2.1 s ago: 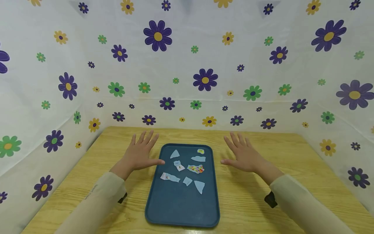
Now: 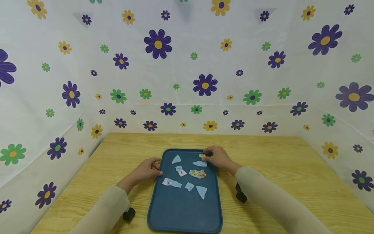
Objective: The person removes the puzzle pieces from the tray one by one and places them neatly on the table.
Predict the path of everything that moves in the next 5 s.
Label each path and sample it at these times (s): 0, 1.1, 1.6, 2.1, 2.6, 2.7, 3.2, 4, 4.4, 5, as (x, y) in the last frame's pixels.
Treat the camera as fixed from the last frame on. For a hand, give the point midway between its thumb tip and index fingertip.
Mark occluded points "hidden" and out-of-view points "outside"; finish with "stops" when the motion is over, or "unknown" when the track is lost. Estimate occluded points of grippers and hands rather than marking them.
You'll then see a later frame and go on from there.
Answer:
small yellow-green puzzle piece: (202, 155) (202, 156) (202, 154) (206, 152) (214, 149) (217, 148) (224, 147) stops
right hand: (203, 154) (203, 155) (204, 153) (207, 151) (215, 148) (217, 147) (225, 146) stops

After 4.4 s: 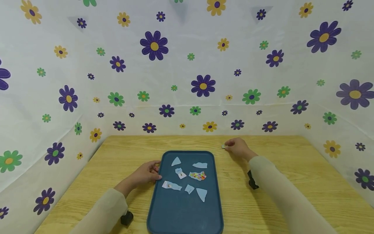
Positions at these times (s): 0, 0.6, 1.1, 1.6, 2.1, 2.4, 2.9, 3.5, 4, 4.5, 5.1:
right hand: (225, 145) (225, 145) (226, 144) (223, 145) (217, 149) (212, 154) (207, 160) stops

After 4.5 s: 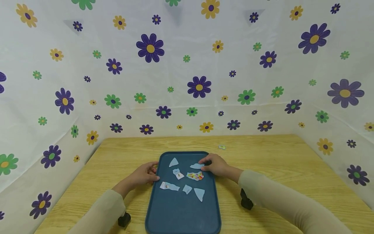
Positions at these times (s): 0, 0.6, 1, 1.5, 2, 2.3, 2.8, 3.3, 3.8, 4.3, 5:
elongated light blue puzzle piece: (198, 166) (199, 164) (202, 161) (209, 156) (220, 152) stops
right hand: (201, 164) (203, 163) (206, 160) (213, 155) (223, 151) (225, 150) (225, 150) (225, 150) (224, 151) (224, 150) (217, 151)

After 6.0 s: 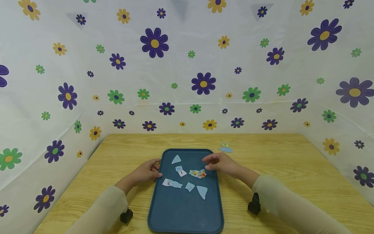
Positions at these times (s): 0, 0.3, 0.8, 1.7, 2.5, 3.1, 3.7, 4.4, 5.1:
multicolored puzzle piece: (198, 174) (198, 174) (197, 174) (198, 175) (201, 170) (213, 163) (225, 159) (227, 156) (228, 157)
right hand: (205, 162) (202, 167) (200, 171) (199, 173) (203, 168) (214, 161) (225, 157) (227, 155) (228, 155)

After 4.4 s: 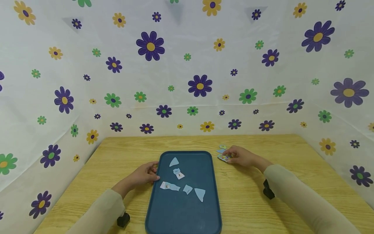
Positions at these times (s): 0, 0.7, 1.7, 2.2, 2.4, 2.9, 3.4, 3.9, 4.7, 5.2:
right hand: (225, 156) (226, 157) (226, 155) (224, 153) (223, 153) (216, 160) (208, 170) (204, 181) (200, 192) (199, 193)

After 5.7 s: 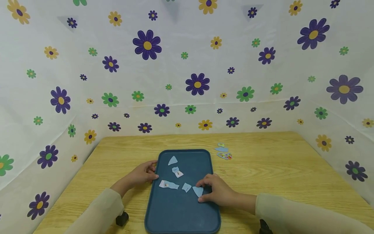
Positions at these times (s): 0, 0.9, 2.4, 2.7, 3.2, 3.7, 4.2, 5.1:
triangular light blue puzzle piece: (198, 191) (199, 187) (224, 163) stops
right hand: (197, 191) (199, 186) (222, 163) (224, 162) stops

